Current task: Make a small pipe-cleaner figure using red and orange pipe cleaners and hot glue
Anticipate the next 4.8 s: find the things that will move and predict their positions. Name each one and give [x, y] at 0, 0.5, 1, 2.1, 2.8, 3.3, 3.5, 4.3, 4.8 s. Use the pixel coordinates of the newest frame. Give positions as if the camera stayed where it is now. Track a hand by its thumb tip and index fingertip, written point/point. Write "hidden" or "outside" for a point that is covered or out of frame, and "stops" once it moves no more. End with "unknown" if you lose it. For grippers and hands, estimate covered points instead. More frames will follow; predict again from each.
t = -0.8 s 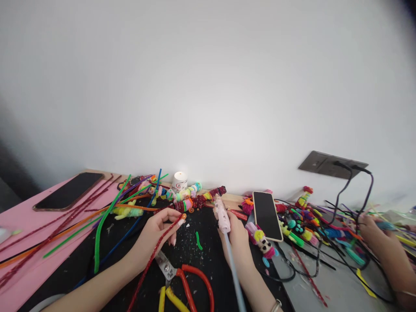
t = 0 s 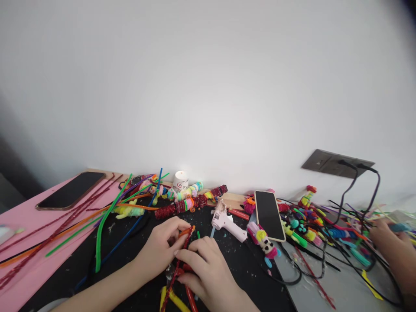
glittery red pipe cleaner: [173, 276] [212, 272] [228, 269] [234, 275] [238, 278] [253, 254] [251, 251] [253, 257] [253, 257]
small orange pipe-cleaner figure: [187, 231] [187, 226] [187, 225] [183, 228] [183, 239] [184, 241] [188, 246] stops
left hand: [189, 233]/[191, 234] [190, 228]/[188, 226] [190, 227]/[188, 225] [184, 226]/[186, 221] [184, 236]/[187, 229] [184, 238]/[188, 231] [191, 243]/[190, 240] [192, 246]/[191, 242] [192, 246]/[191, 243]
right hand: [177, 277]/[174, 256] [206, 256]/[193, 245] [213, 246]/[206, 254] [209, 245]/[202, 250] [205, 247]/[195, 249] [211, 241]/[202, 241] [208, 244]/[204, 246] [201, 249]/[205, 254] [200, 249]/[204, 254]

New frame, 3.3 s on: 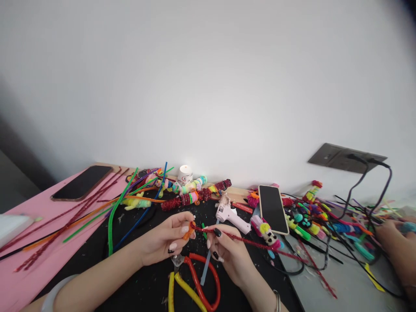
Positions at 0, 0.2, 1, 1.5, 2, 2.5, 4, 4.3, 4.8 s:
small orange pipe-cleaner figure: [190, 231] [194, 236] [196, 237] [196, 237] [196, 237] [196, 237] [195, 241] stops
left hand: [190, 228]/[193, 222] [196, 233]/[195, 231] [198, 236]/[196, 233] stops
right hand: [216, 232]/[206, 232] [213, 234]/[208, 237] [206, 239]/[209, 244] [205, 239]/[209, 244] [206, 240]/[209, 244] [205, 240]/[208, 245] [206, 243]/[207, 242] [209, 242]/[210, 243] [211, 240]/[210, 241]

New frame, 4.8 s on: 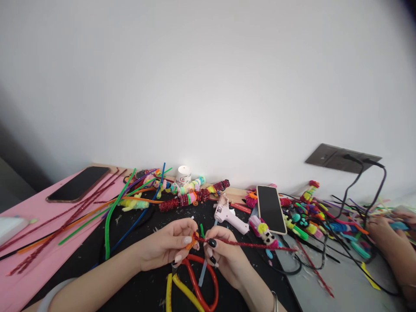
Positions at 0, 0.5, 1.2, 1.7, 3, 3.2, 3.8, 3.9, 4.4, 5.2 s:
glittery red pipe cleaner: [249, 245] [250, 245] [252, 247] [252, 246] [265, 266] [256, 266] [242, 271] [245, 272] [247, 270] [254, 269]
small orange pipe-cleaner figure: [192, 243] [191, 246] [191, 249] [190, 250] [193, 229] [193, 228] [195, 225] [195, 224] [195, 224] [197, 227]
left hand: [195, 239]/[193, 236] [192, 243]/[192, 242] [191, 246]/[192, 244] [191, 246]/[188, 243] [198, 232]/[191, 225] [198, 231]/[193, 226] [200, 230]/[195, 226] [199, 229]/[195, 220] [195, 228]/[194, 220] [199, 228]/[194, 223]
right hand: [210, 241]/[209, 242] [206, 244]/[206, 245] [203, 245]/[205, 249] [202, 248]/[205, 251] [200, 239]/[205, 246] [203, 237]/[204, 246] [203, 240]/[196, 252] [203, 240]/[197, 252] [204, 238]/[198, 250] [204, 235]/[200, 250]

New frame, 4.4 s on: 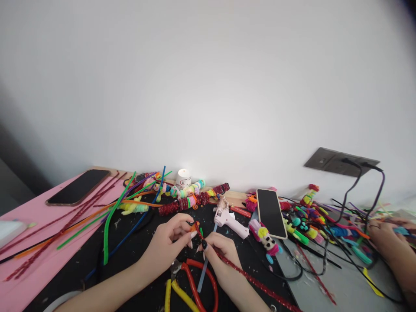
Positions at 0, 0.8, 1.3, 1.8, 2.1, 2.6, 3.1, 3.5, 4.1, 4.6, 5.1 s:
glittery red pipe cleaner: [247, 276] [253, 274] [260, 275] [257, 274] [255, 274] [254, 275] [257, 274] [254, 276] [205, 272] [136, 260] [151, 264]
small orange pipe-cleaner figure: [194, 228] [196, 231] [194, 239] [195, 236] [195, 237] [194, 235] [195, 231] [193, 230] [191, 225] [188, 219] [188, 217]
left hand: [194, 232]/[193, 224] [198, 232]/[194, 227] [197, 235]/[194, 229] [199, 232]/[195, 226] [197, 226]/[194, 228] [197, 226]/[193, 228] [198, 236]/[193, 227] [194, 232]/[194, 232] [191, 226]/[191, 228] [193, 219]/[187, 216] [191, 218]/[186, 213]
right hand: [203, 242]/[197, 254] [203, 240]/[199, 255] [204, 240]/[200, 254] [203, 239]/[200, 255] [204, 240]/[199, 255] [204, 241]/[199, 256] [204, 240]/[200, 255] [204, 244]/[199, 260] [204, 251]/[197, 254] [231, 228]/[231, 213] [226, 222]/[223, 218]

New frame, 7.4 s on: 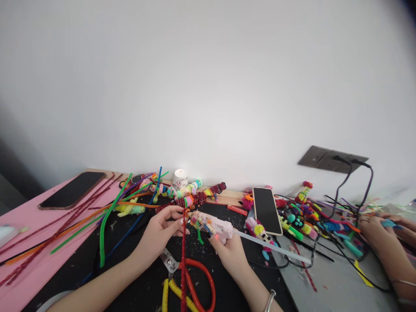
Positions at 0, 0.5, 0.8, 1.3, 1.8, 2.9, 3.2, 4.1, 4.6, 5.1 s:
glittery red pipe cleaner: [183, 258] [177, 256] [174, 256] [186, 258] [214, 266] [254, 268] [251, 266] [256, 268] [254, 267] [252, 270]
small orange pipe-cleaner figure: [185, 215] [185, 213] [185, 213] [183, 213] [191, 222] [190, 227] [190, 229] [193, 236] stops
left hand: [187, 218]/[184, 211] [185, 216]/[183, 211] [184, 216]/[182, 210] [184, 214]/[182, 209] [190, 225]/[191, 220] [193, 226]/[191, 219] [191, 228]/[191, 221] [196, 235]/[195, 227] [195, 234]/[194, 227] [196, 231]/[193, 229]
right hand: [210, 234]/[204, 226] [211, 233]/[203, 220] [211, 233]/[203, 219] [221, 227]/[222, 213] [197, 253]/[204, 244] [211, 233]/[211, 248] [213, 233]/[207, 247] unknown

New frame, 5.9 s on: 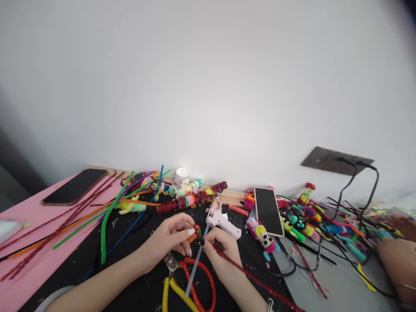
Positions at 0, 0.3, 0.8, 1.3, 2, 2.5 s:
glittery red pipe cleaner: [244, 272] [237, 269] [235, 269] [248, 267] [263, 267] [267, 267]
small orange pipe-cleaner figure: [193, 234] [193, 234] [194, 235] [193, 238] [192, 247] [192, 248]
left hand: [197, 229]/[194, 228] [198, 230]/[194, 229] [199, 230]/[194, 229] [197, 231]/[194, 231] [197, 237]/[194, 236] [196, 240]/[194, 237]

